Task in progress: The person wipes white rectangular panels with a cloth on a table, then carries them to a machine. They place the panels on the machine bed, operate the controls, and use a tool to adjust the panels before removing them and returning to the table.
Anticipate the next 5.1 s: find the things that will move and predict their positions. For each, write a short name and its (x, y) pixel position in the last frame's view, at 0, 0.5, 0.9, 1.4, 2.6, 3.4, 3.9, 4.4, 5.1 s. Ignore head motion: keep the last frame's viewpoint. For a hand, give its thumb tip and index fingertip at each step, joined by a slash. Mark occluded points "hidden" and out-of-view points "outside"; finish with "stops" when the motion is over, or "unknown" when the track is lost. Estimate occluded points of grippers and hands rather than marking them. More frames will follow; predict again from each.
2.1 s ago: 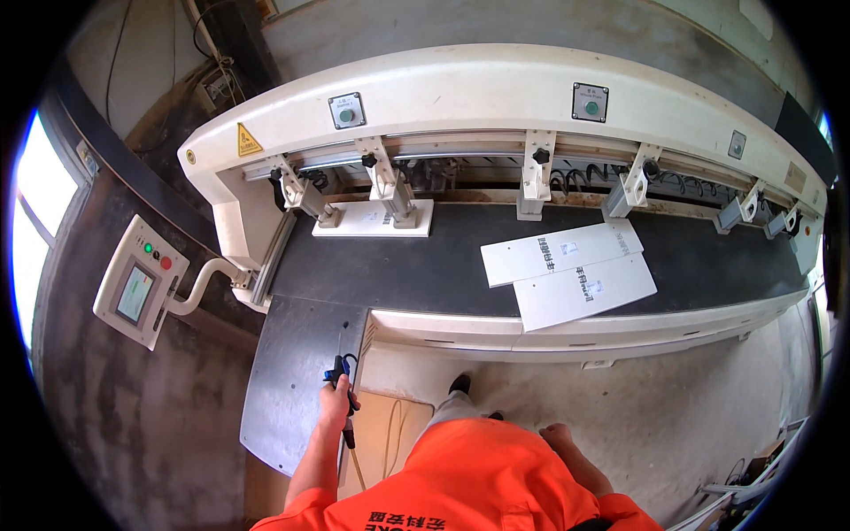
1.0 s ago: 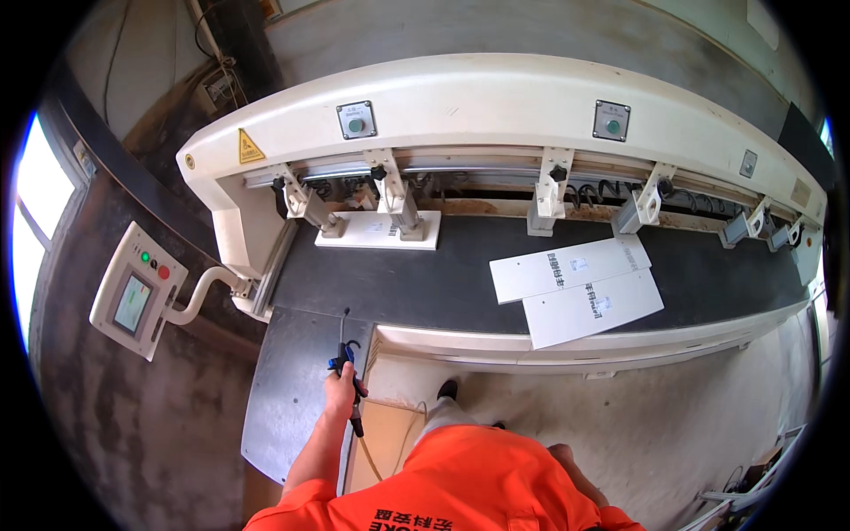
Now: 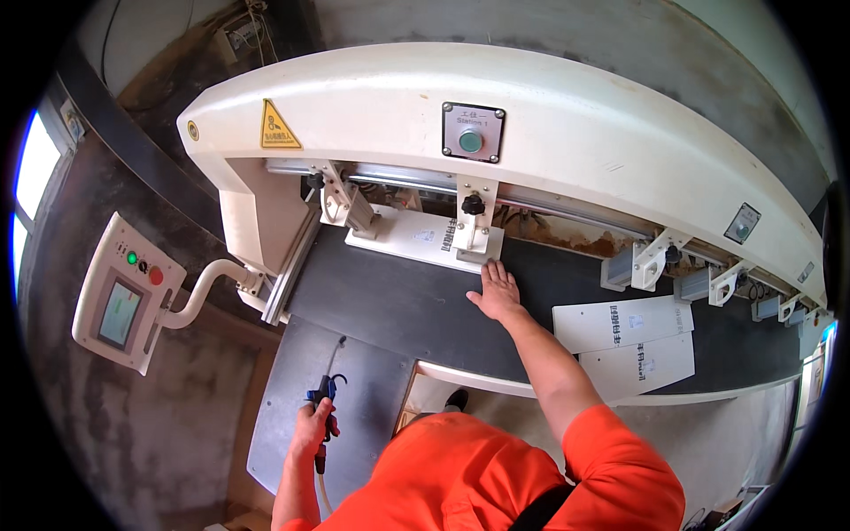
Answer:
blue and black air blow gun: (324, 392) (324, 355) (335, 299) (338, 290) (338, 290) (338, 290) hidden hidden hidden
white rectangular printed panel: (424, 239) (451, 320) (504, 357) (617, 381) (625, 323) (628, 402) (684, 457) (753, 458) hidden
left hand: (327, 398)/(331, 409) (326, 358)/(329, 372) (333, 306)/(314, 299) (527, 375)/(521, 369) (559, 339)/(533, 320) (588, 377)/(578, 369) (679, 412)/(671, 409) (760, 404)/(756, 412) unknown
right hand: (470, 294)/(486, 262) (487, 399)/(501, 383) (550, 394)/(546, 393) (667, 374)/(660, 377) (664, 322)/(677, 316) (654, 441)/(637, 448) (669, 506)/(652, 508) (724, 500)/(716, 505) unknown

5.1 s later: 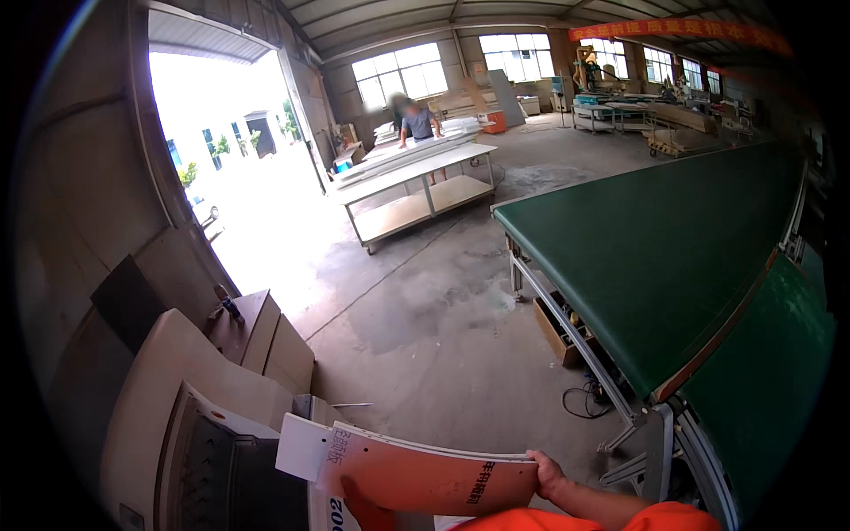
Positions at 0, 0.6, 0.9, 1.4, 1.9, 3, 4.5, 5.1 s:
white rectangular printed panel: (428, 478) (404, 299) (407, 250) (417, 208) (456, 174) (508, 137) (515, 122) (510, 117)
left hand: (339, 487)/(356, 469) (361, 283)/(366, 283) (370, 235)/(378, 237) (384, 208)/(389, 210) (434, 162)/(440, 167) (494, 131)/(499, 134) (503, 120)/(505, 124) (500, 114)/(502, 117)
right hand: (531, 452)/(520, 459) (481, 298)/(474, 302) (473, 254)/(467, 259) (456, 199)/(456, 204) (493, 182)/(492, 188) (526, 142)/(530, 141) (529, 118)/(528, 120) (524, 115)/(523, 117)

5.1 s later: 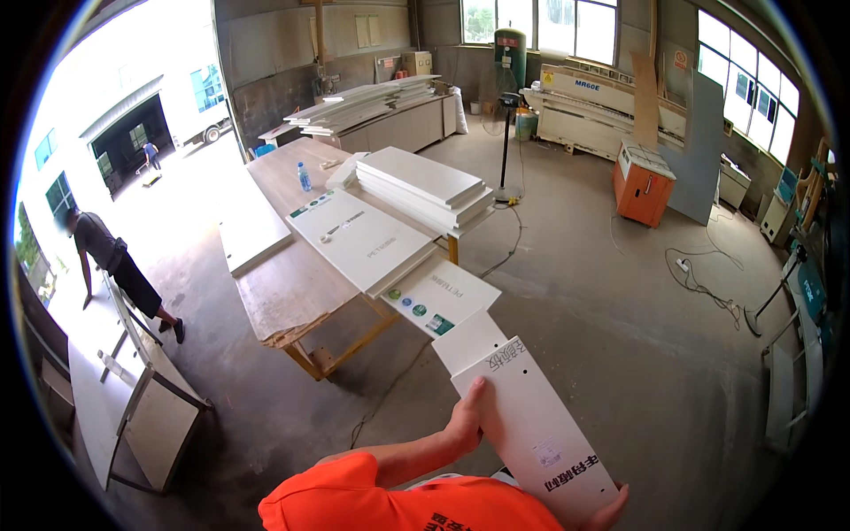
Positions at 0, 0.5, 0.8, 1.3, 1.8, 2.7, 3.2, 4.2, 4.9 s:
white rectangular printed panel: (535, 435) (585, 264) (591, 199) (545, 156) (479, 126) (376, 139) (356, 154) stops
small metal scraper blade: hidden hidden hidden hidden hidden hidden hidden (379, 181) (346, 208)
left hand: (478, 380)/(492, 386) (523, 262)/(531, 274) (548, 196)/(550, 209) (509, 163)/(510, 174) (448, 143)/(448, 152) (364, 161)/(363, 171) (361, 167)/(361, 181) (385, 179)/(384, 181) (348, 205)/(349, 208)
right hand: (619, 490)/(610, 482) (654, 281)/(645, 293) (644, 220)/(635, 230) (582, 169)/(580, 178) (506, 135)/(506, 139) (382, 137)/(382, 141) (350, 157)/(348, 166) (360, 157)/(360, 168) (362, 156)/(360, 168)

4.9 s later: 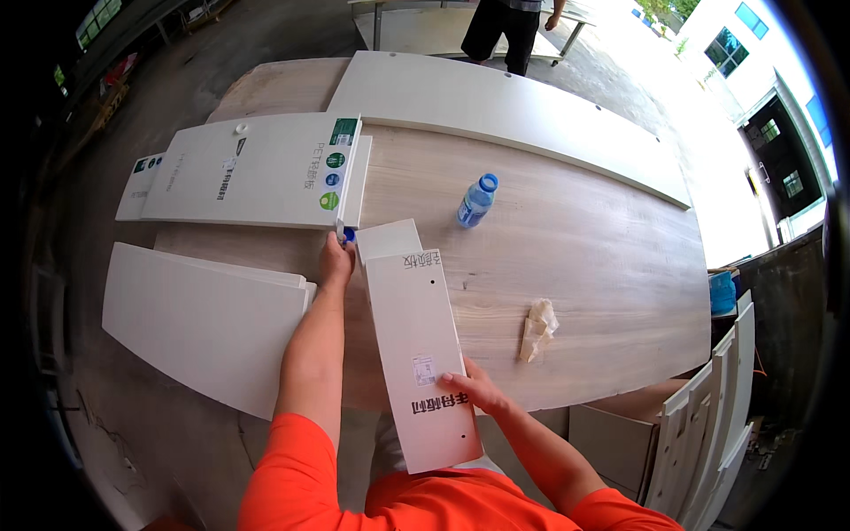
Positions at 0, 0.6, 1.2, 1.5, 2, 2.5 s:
white rectangular printed panel: (422, 358) (394, 355) (350, 335) (350, 335) (350, 335) hidden
small metal scraper blade: (340, 231) (321, 318) (352, 335) (364, 389) (373, 411) (506, 446)
blue bottle cap: (349, 235) (352, 316) (401, 352) (405, 404) (408, 442) (506, 489)
crumpled off-white cloth: (538, 329) (538, 329) (544, 320) (508, 166) (540, 270) outside
clear plastic bottle with blue label: (477, 202) (477, 202) (477, 202) (481, 203) (488, 284) (493, 530)
left hand: (346, 239)/(340, 239) (348, 324)/(350, 329) (365, 348)/(377, 348) (373, 401)/(386, 404) (377, 423)/(397, 426) (498, 456)/(494, 461)
right hand: (444, 376)/(443, 358) (407, 362)/(407, 344) (532, 325)/(546, 312) (510, 186)/(509, 171) (530, 266)/(531, 272) outside

